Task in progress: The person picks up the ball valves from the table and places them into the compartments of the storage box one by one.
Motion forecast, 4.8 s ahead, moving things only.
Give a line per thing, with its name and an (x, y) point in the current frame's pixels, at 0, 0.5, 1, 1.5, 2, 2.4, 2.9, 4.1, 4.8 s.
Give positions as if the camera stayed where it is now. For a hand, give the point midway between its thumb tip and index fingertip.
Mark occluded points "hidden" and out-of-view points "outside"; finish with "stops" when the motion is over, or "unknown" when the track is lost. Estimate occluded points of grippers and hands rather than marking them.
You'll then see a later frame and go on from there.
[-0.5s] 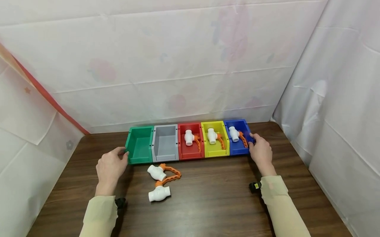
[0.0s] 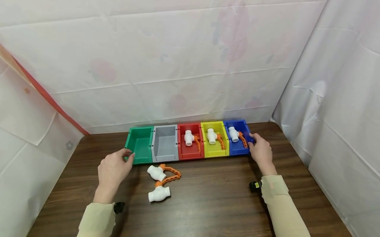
white ball valve with orange handle: (158, 172) (158, 172) (158, 172) (159, 173) (160, 172) (159, 171) (160, 167) (160, 140) (164, 139)
left hand: (126, 154) (141, 164) (155, 174) (158, 174) (159, 178) (159, 177) (158, 172) (155, 147) (160, 148)

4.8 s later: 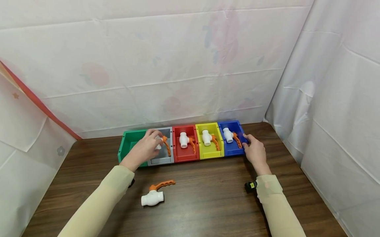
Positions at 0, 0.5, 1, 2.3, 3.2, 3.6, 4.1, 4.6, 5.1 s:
left hand: (155, 151) (157, 149) (159, 150) (161, 150) (152, 174) (154, 190) (157, 199) (158, 198) (154, 197)

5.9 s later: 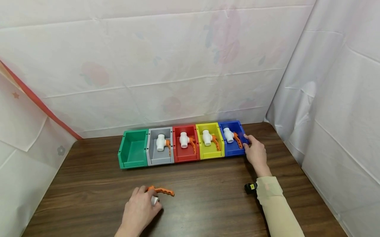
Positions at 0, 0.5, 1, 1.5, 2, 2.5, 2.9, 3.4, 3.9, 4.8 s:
white ball valve with orange handle: (149, 197) (146, 191) (134, 177) (125, 167) (122, 157) (123, 148) (126, 143) (127, 141) (131, 141) (135, 141)
left hand: (151, 202) (147, 195) (135, 181) (124, 172) (121, 162) (122, 156) (125, 153) (125, 149) (128, 148) (133, 148)

